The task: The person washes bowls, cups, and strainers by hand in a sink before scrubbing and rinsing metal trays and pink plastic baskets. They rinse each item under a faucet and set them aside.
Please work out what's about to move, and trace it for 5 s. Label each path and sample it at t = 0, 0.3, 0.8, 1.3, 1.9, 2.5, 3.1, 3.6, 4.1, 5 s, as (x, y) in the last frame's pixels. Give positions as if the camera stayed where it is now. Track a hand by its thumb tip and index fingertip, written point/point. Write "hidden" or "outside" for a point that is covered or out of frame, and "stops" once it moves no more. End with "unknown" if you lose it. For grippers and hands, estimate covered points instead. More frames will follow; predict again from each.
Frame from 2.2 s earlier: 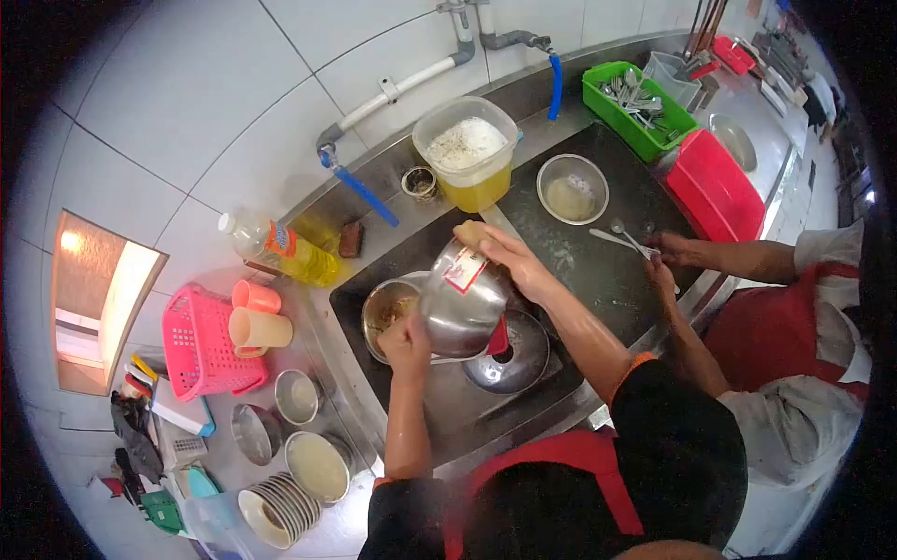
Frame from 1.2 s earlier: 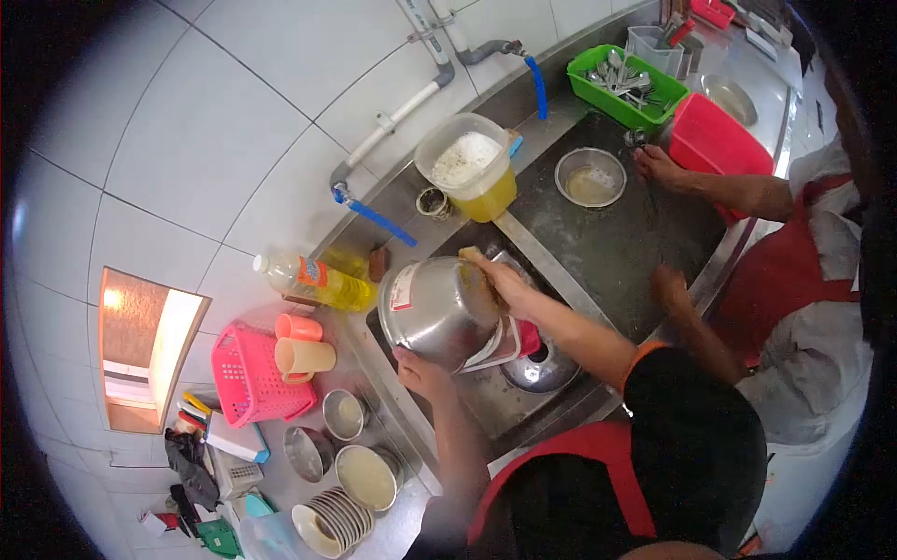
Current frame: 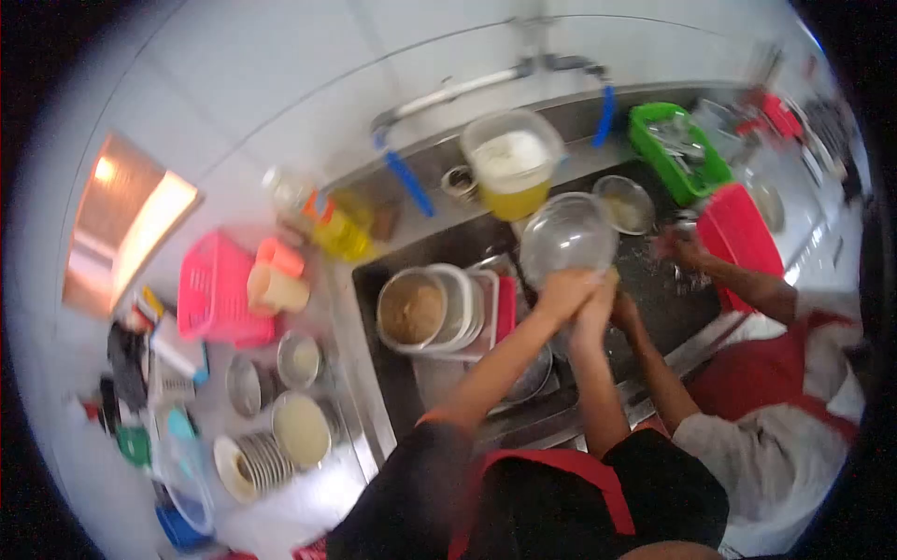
steel bowl with red label: (568, 241) (576, 231) (587, 259) stops
steel bowl with sauce residue: (413, 308) (413, 308) (398, 306) (413, 262) (426, 260) (401, 262) (390, 255) (391, 363) (423, 403) (476, 370)
yellow-brown scrubbing sponge: (605, 280) (595, 275) (516, 224) (405, 164) (510, 161) (520, 164) (499, 165) (504, 173) (509, 181) (435, 339)
blue faucet handle: (380, 139) (380, 139) (387, 136) (403, 129) (405, 132) (405, 132) (382, 128) (381, 139) stops
left hand: (595, 282)/(592, 283) (543, 289)/(538, 278) (411, 340)/(402, 345) (409, 295)/(409, 285) (413, 285)/(415, 275) (389, 291)/(388, 281) (384, 287)/(379, 285) (365, 396)/(365, 399) (418, 435)/(417, 435) (438, 375)/(434, 356)
right hand: (596, 280)/(590, 269) (608, 259)/(613, 250) (370, 144)/(389, 135) (376, 139)/(389, 141) (511, 177)/(509, 172) (503, 147)/(509, 139) (374, 147)/(374, 127) (509, 170)/(512, 166) (508, 165)/(499, 146) (427, 341)/(425, 328)

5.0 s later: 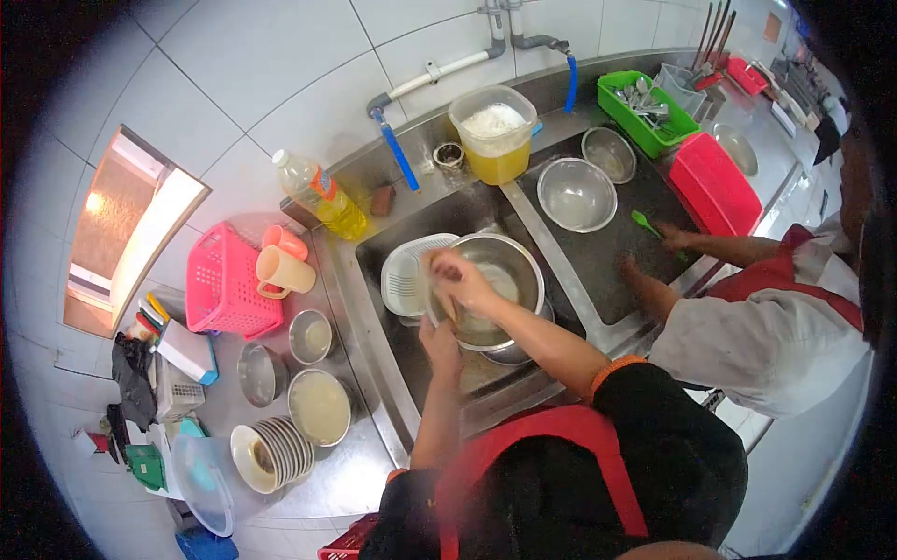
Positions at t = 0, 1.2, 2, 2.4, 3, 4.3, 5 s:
steel bowl with sauce residue: (489, 290) (430, 262) (504, 274) (500, 265) (524, 230) (601, 155) (601, 155)
yellow-brown scrubbing sponge: (443, 291) (469, 248) (472, 298) (494, 242) (517, 265) (464, 126) (491, 197)
left hand: (450, 321)/(445, 304) (440, 312)/(435, 303) (502, 318)/(512, 314) (505, 312)/(505, 306) (530, 278)/(512, 263) (405, 299)/(403, 294) (411, 269)/(398, 249)
right hand: (437, 288)/(434, 276) (466, 258)/(476, 240) (464, 293)/(462, 293) (501, 260)/(497, 253) (510, 243)/(498, 235) (453, 128)/(458, 129) (490, 183)/(492, 180)

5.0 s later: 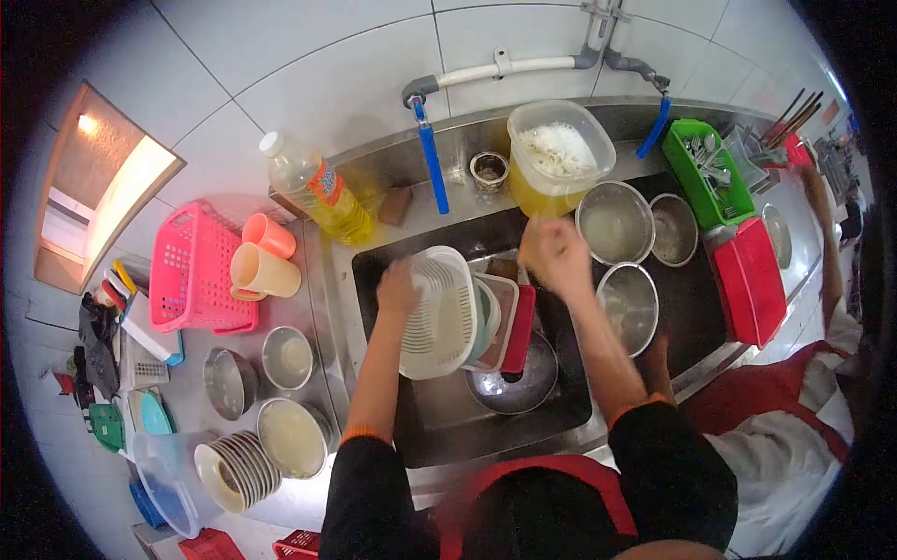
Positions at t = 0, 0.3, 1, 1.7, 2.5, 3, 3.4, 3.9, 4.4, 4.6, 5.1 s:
yellow-brown scrubbing sponge: (534, 244) (548, 157) (529, 129) hidden hidden hidden (570, 364) (565, 343) (620, 313) (601, 246) (537, 123)
white slotted strainer: (432, 312) (424, 318) (412, 315) (438, 284) (422, 273) (395, 300) (568, 267) (568, 264) (620, 258) (593, 235) (593, 235)
mint green plastic basin: (482, 319) (482, 319) (482, 319) (482, 319) (482, 319) (482, 319) (482, 319) (419, 312) (439, 305) (421, 299) (436, 299)
left hand: (414, 291)/(403, 265) (413, 281)/(413, 264) (393, 260)/(393, 243) (408, 346)/(394, 322) (406, 346)/(385, 321) (455, 342)/(459, 328) (500, 333)/(488, 311) (411, 344)/(393, 339) (415, 354)/(410, 323) (405, 357)/(392, 329) (413, 353)/(417, 343)
right hand: (543, 235)/(545, 230) (552, 146)/(552, 140) (543, 117)/(540, 110) (420, 298)/(410, 292) (539, 287)/(533, 273) (481, 299)/(464, 282) (582, 326)/(577, 313) (591, 306)/(571, 306) (637, 286)/(615, 286) (620, 234)/(610, 221) (547, 130)/(544, 120)

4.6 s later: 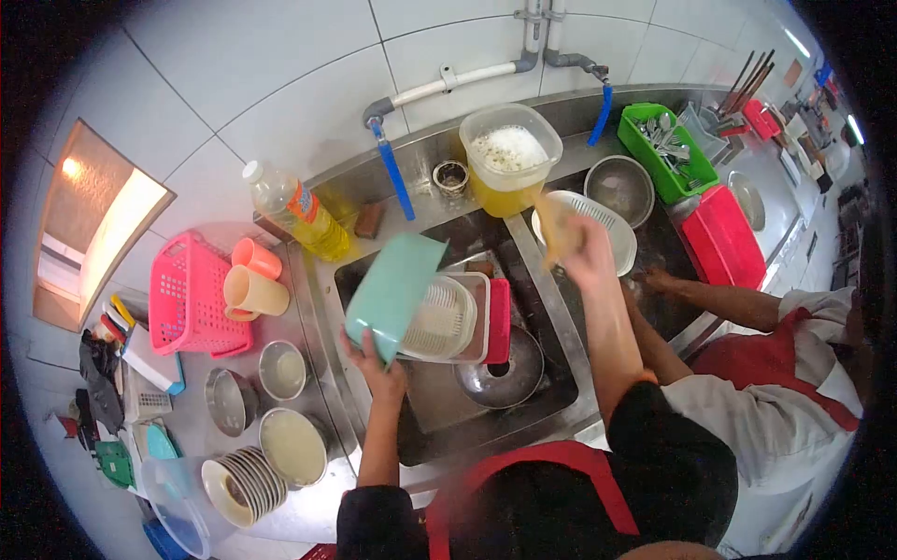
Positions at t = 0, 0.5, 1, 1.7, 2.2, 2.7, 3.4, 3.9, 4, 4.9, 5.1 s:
yellow-brown scrubbing sponge: (554, 228) (485, 127) (426, 357) (527, 330) (603, 305) (523, 274) (474, 357) (462, 348) (461, 349) (407, 170) (420, 161)
mint green plastic basin: (394, 295) (409, 297) (437, 313) (564, 262) (588, 247) (629, 254) stops
white slotted strainer: (439, 316) (439, 316) (439, 316) (439, 316) (439, 316) (409, 312) (404, 303) (387, 307) (381, 305) (417, 287) (423, 297)
left hand: (388, 354)/(372, 327) (397, 352)/(400, 343) (412, 354)/(399, 338) (557, 320)/(535, 277) (448, 335)/(427, 336) (411, 341)/(408, 337) (426, 348)/(416, 359) (431, 348)/(432, 356) (430, 348)/(434, 356) (419, 331)/(423, 328) (423, 336)/(424, 328)
right hand: (569, 214)/(559, 205) (494, 133)/(491, 124) (424, 354)/(419, 348) (579, 283)/(550, 266) (592, 258)/(611, 255) (508, 242)/(519, 240) (456, 321)/(466, 315) (444, 314)/(446, 311) (445, 318)/(444, 314) (366, 135)/(387, 129) (386, 129)/(397, 132)

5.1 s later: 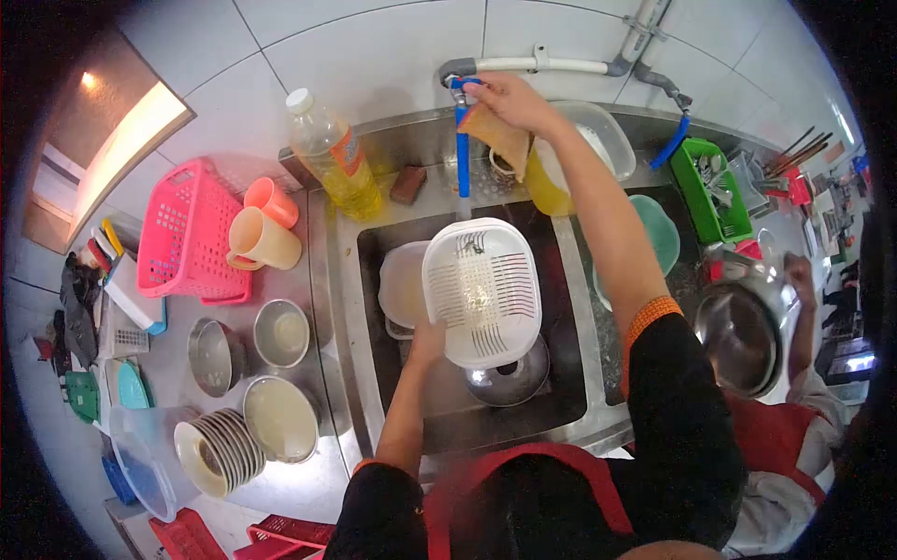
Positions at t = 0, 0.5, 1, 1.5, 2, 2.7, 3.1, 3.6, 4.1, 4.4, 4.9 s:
yellow-brown scrubbing sponge: (496, 137) (482, 297) (468, 392) (446, 311) (521, 262) (567, 327) (584, 353) (564, 335) (544, 318) (532, 308) (539, 307)
white slotted strainer: (481, 291) (489, 299) (453, 295) (459, 297) (501, 321) (610, 278) (639, 241) stops
pale pink plastic basin: (402, 284) (402, 284) (402, 284) (402, 284) (402, 284) (402, 284) (402, 284) (445, 286) (454, 294) (456, 295) (494, 319)
left hand: (443, 322)/(444, 312) (457, 335)/(449, 316) (416, 337)/(400, 304) (414, 336)/(404, 317) (445, 362)/(436, 330) (584, 320)/(575, 308) (493, 366)/(498, 352) (414, 346)/(406, 335) (417, 326)/(408, 323) (418, 335)/(418, 325) (483, 359)/(484, 350)
right hand: (469, 92)/(476, 99) (465, 269)/(474, 261) (448, 361)/(447, 350) (444, 326)/(440, 304) (526, 276)/(521, 263) (642, 331)/(625, 312) (605, 337)/(590, 328) (501, 301)/(513, 283) (502, 292)/(507, 283) (510, 287)/(507, 276) (527, 323)/(532, 307)

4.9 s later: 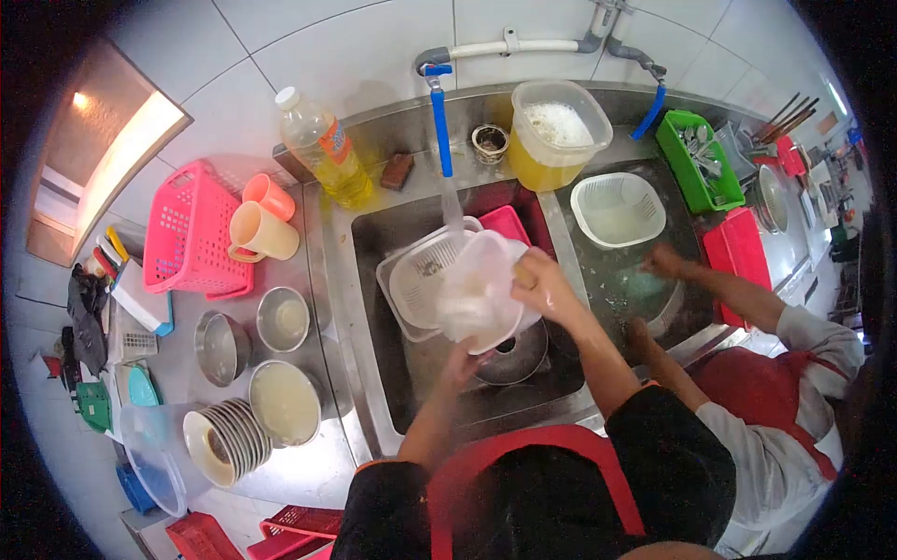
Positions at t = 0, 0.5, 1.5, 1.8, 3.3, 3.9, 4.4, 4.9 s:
yellow-brown scrubbing sponge: (526, 276) (621, 270) (607, 323) (604, 335) (515, 289) (432, 287) (477, 225) (502, 350)
pale pink plastic basin: (482, 290) (523, 297) (625, 271) (634, 242) stops
white slotted strainer: (425, 280) (425, 280) (425, 280) (425, 280) (438, 279) (455, 299) (399, 284) (452, 273)
pale pink plastic basin: hidden hidden hidden hidden (375, 261) (396, 289) (451, 317) (466, 339)
left hand: (479, 334)/(480, 327) (491, 348)/(493, 334) (578, 296)/(569, 265) (569, 294)/(587, 277) (410, 354)/(389, 331) (441, 370)/(429, 348) (472, 346)/(476, 330) (427, 318)/(403, 311)
right hand: (515, 292)/(518, 276) (584, 279)/(593, 265) (622, 289)/(589, 273) (627, 310)/(618, 303) (485, 288)/(537, 265) (439, 299)/(434, 284) (466, 245)/(455, 234) (507, 311)/(518, 285)

